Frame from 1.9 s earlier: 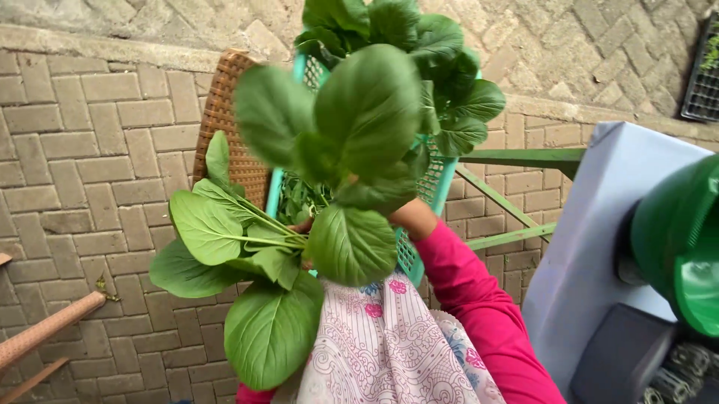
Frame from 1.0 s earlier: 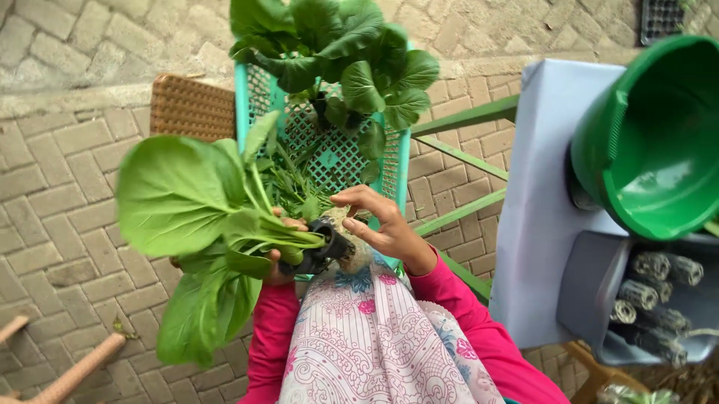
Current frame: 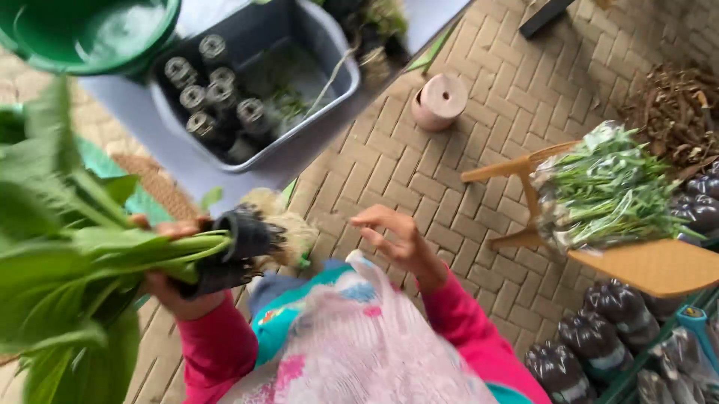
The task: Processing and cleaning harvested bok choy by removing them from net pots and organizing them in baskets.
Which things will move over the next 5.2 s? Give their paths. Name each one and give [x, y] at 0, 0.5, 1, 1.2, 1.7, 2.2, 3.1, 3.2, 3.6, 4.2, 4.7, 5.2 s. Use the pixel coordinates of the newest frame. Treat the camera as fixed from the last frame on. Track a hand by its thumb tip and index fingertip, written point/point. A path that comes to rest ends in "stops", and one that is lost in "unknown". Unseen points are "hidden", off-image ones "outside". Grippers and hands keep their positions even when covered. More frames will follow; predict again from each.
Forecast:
bok choy plant: [101, 252] [327, 116] [429, 57] [506, 15] outside [437, 6] outside outside outside outside outside [348, 38]
bok choy plant: [95, 303] [403, 199] hidden hidden hidden outside outside stops
black net pot: [245, 233] [441, 165] hidden hidden hidden [429, 38] outside outside outside outside outside [366, 30]
left hand: [152, 279]/[147, 231] [392, 159]/[386, 134] [451, 72]/[447, 57] [479, 38]/[473, 26] [470, 26]/[443, 15] [420, 37]/[413, 31] outside outside outside [516, 8]/outside outside [334, 30]/[333, 18]
right hand: [363, 241]/[354, 232] [490, 216]/[486, 206] [492, 82]/[496, 61] [479, 76]/[479, 63] [464, 39]/[444, 42] [439, 45]/[432, 56] [447, 58]/[441, 59] [448, 53]/[440, 54] [476, 42]/[458, 41] outside outside outside

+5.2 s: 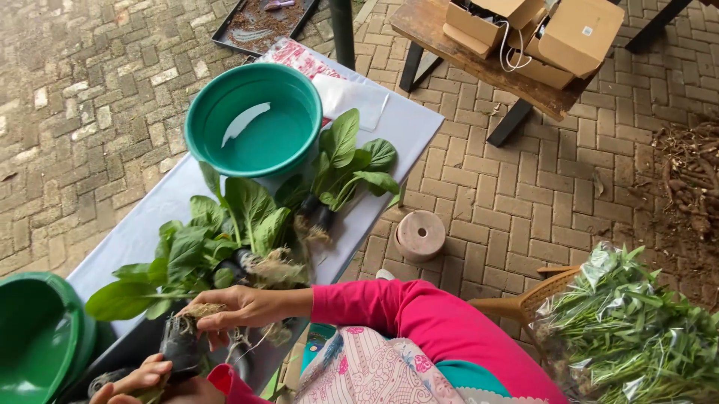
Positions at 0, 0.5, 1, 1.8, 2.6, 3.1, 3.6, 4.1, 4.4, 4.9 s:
bok choy plant: [146, 391] outside outside outside outside outside outside outside outside outside
black net pot: [182, 346] [155, 360] [127, 374] [137, 401] [145, 390] [157, 376] outside outside outside [151, 369]
left hand: outside/[122, 382] [164, 373]/[118, 390] [143, 387]/outside outside outside [159, 396]/outside outside outside outside outside
right hand: [207, 324]/[181, 315] [162, 340]/[146, 335] [147, 329]/[134, 331] [167, 357]/[181, 363] [168, 360]/[177, 369] [187, 329]/[182, 343] [173, 282]/[188, 295] [191, 341]/[191, 336] [169, 375]/[146, 359] [154, 352]/[147, 346]

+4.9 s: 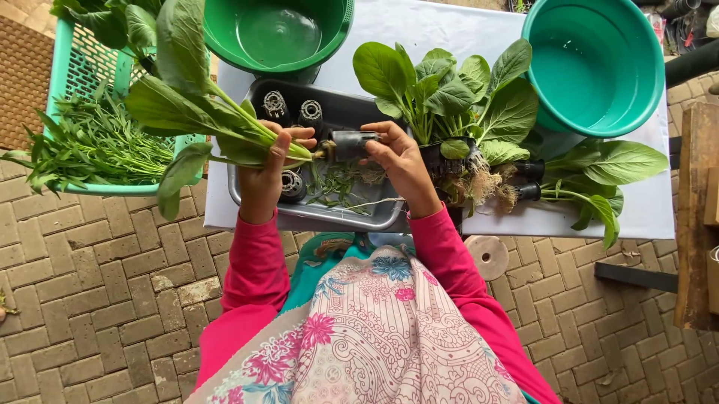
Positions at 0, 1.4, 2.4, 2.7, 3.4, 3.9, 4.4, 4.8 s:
bok choy plant: [219, 118] [221, 109] [274, 105] [280, 108] [281, 108] [288, 85] [322, 101] [352, 102]
left hand: [281, 135]/[285, 132] [294, 130]/[295, 130] [332, 134]/[328, 104] [324, 133]/[333, 103] [356, 148]/[338, 107] [343, 136]/[325, 121] [368, 142]/[353, 139] [366, 150]/[362, 127]
right hand: [372, 141]/[365, 127] [328, 151]/[324, 134] [360, 156]/[367, 142] [368, 150]/[373, 142] [373, 148]/[376, 145] [369, 173]/[376, 171] [369, 155]/[358, 139] [377, 164]/[373, 138]

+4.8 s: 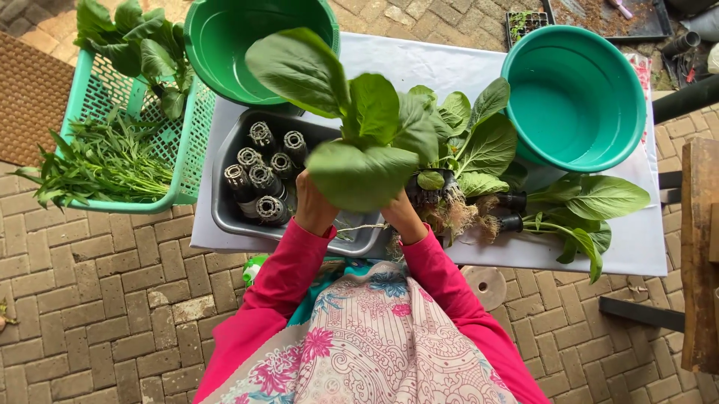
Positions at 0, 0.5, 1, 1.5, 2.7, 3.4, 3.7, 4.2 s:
bok choy plant: [343, 123] [428, 131] [680, 245] outside [638, 196] stops
bok choy plant: [564, 232] [564, 232] [564, 232] [564, 232] [564, 232] [538, 210] [559, 208] [649, 253]
bok choy plant: [580, 198] [580, 198] [580, 198] [580, 198] [580, 198] [580, 198] [580, 198] [547, 183]
black net pot: [510, 223] [510, 223] [510, 223] hidden hidden hidden hidden [528, 284]
left hand: [354, 168]/[350, 147] [424, 206]/[430, 155] [496, 235]/[511, 203] [495, 226]/[529, 176] [498, 222]/[510, 166] [485, 205]/[491, 199] [485, 199]/[490, 192] [487, 205]/[505, 186]
right hand: [369, 182]/[365, 158] [415, 185]/[415, 162] [627, 245]/[621, 219] [696, 254]/[676, 252] [583, 247]/[583, 244] [464, 216]/[460, 214] [480, 215]/[478, 212] [536, 286]/[538, 252]

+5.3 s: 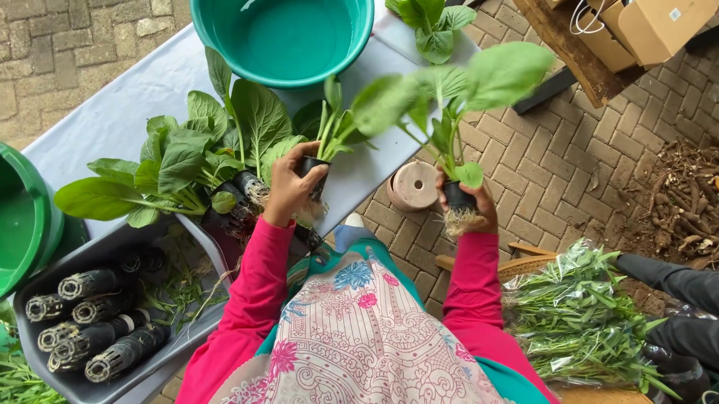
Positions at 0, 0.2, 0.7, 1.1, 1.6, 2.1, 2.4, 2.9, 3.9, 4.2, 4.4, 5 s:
bok choy plant: [455, 118] [515, 115] [574, 112] [490, 91] [146, 210] outside outside outside outside outside outside outside
bok choy plant: [343, 126] [347, 94] [341, 139] [325, 119] stops
black net pot: [460, 196] [492, 195] [478, 183] [425, 189] [315, 219] [200, 251] [129, 271] [130, 265] [119, 261] [122, 256] [123, 253] [95, 300]
left hand: [325, 165]/[321, 144] [324, 166]/[318, 139] [328, 187]/[318, 163] [354, 186]/[346, 157] [297, 231]/[278, 175] [191, 267]/[164, 245] [135, 280]/[86, 273] [135, 269]/[86, 272] [124, 268]/[79, 273] [127, 258]/[93, 266] [131, 254]/[92, 261] [95, 308]/[57, 323]
right hand: [461, 184]/[439, 168] [498, 185]/[477, 160] [488, 174]/[483, 143] [440, 171]/[419, 134] [284, 216]/[270, 185] [184, 256]/[176, 241] [162, 258]/[160, 256] [162, 228]/[154, 239] [159, 250]/[167, 249] [162, 236]/[176, 246] [161, 228]/[176, 237] [171, 231]/[173, 232]

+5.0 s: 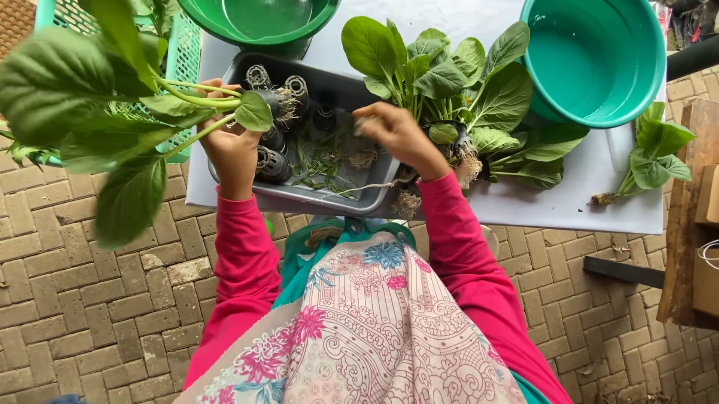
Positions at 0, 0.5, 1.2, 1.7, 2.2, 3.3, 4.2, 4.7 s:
bok choy plant: [129, 107] [111, 113] [148, 107] [168, 100] [171, 100] [269, 88] [322, 63] [500, 116]
black net pot: [273, 104] [256, 103] [292, 118] [377, 118] [346, 105] hidden hidden hidden
left hand: [268, 110]/[233, 89] [260, 111]/[219, 88] [285, 125]/[254, 92] [260, 110]/[265, 94] [267, 112]/[267, 95] [334, 135]/[322, 97] [340, 134]/[330, 122] [440, 186]/[447, 149]
right hand: [367, 118]/[362, 118] [373, 172]/[374, 168] [343, 162]/[346, 109] [365, 138]/[374, 108] [341, 120]/[348, 94] [342, 133]/[343, 128] [361, 166]/[372, 163] [431, 151]/[451, 122]

